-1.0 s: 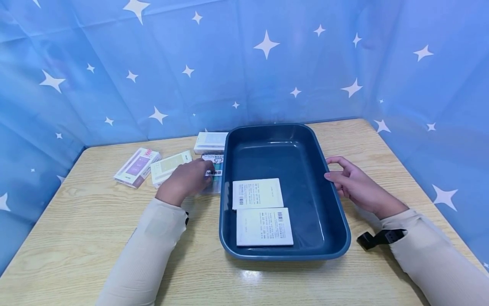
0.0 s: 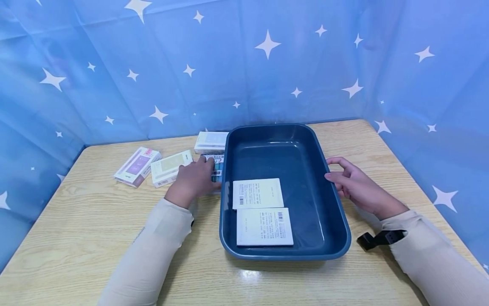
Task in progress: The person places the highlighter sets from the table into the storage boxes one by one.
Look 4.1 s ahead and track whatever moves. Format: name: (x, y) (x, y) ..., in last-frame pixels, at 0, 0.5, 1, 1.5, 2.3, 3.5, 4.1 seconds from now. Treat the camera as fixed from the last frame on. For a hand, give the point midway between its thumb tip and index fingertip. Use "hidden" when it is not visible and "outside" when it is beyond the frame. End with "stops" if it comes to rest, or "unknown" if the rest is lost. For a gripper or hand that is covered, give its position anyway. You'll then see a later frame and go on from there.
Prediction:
white and pale yellow highlighter box: (172, 167) (172, 167) (172, 167) (166, 169) (165, 169) (161, 169) (161, 169)

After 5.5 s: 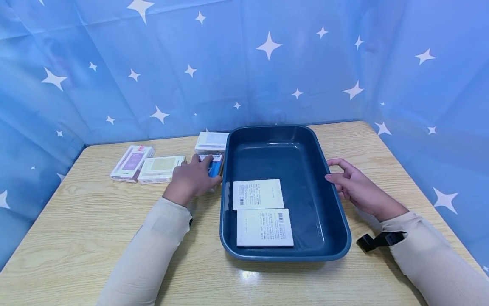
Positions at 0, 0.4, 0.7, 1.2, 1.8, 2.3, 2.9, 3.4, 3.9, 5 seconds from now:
clear pack of multicolored highlighters: (208, 167) (208, 166) (207, 163) (207, 156) (210, 153) (215, 154) (218, 154) (222, 153) stops
left hand: (222, 166) (222, 164) (221, 162) (219, 155) (221, 151) (226, 155) (229, 156) (232, 154) stops

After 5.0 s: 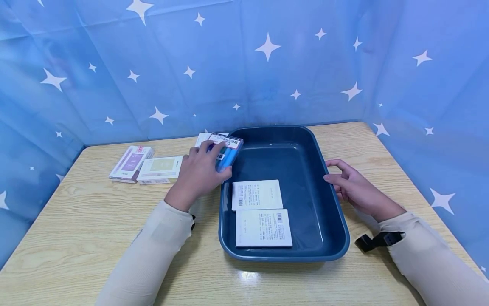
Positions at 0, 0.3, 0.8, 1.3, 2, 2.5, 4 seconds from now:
clear pack of multicolored highlighters: (224, 152) (224, 151) (225, 152) (228, 152) (230, 153) (234, 154) (239, 156)
left hand: (234, 155) (233, 155) (234, 156) (237, 157) (241, 158) (244, 160) (248, 162)

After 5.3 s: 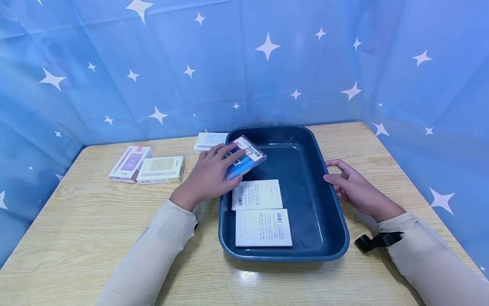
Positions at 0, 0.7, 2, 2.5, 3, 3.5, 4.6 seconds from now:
clear pack of multicolored highlighters: (241, 158) (247, 160) (254, 152) (262, 155) (260, 160) stops
left hand: (249, 164) (255, 166) (265, 161) (272, 163) stops

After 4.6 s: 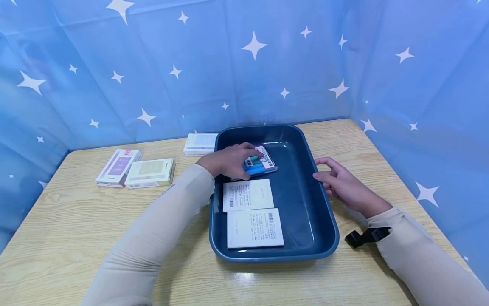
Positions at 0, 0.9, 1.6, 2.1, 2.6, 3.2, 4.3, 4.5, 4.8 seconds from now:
left hand: (264, 166) (260, 164) (260, 166) (259, 166) (259, 160) (241, 156) (200, 159) (192, 159) (184, 165)

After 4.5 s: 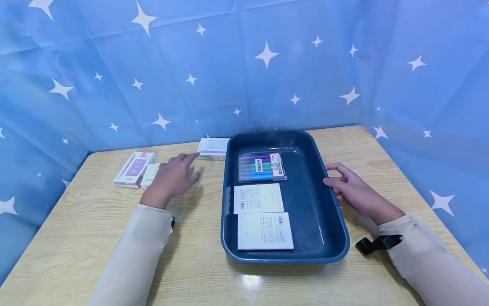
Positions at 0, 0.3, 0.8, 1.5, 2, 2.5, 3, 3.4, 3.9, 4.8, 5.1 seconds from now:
white and pale yellow highlighter box: (160, 175) (160, 175) (165, 173) (165, 172) (166, 172) (167, 172) (167, 172) (170, 173) (173, 175) (177, 176) (178, 177)
left hand: (205, 162) (196, 167) (189, 173) (188, 171) (189, 171) stops

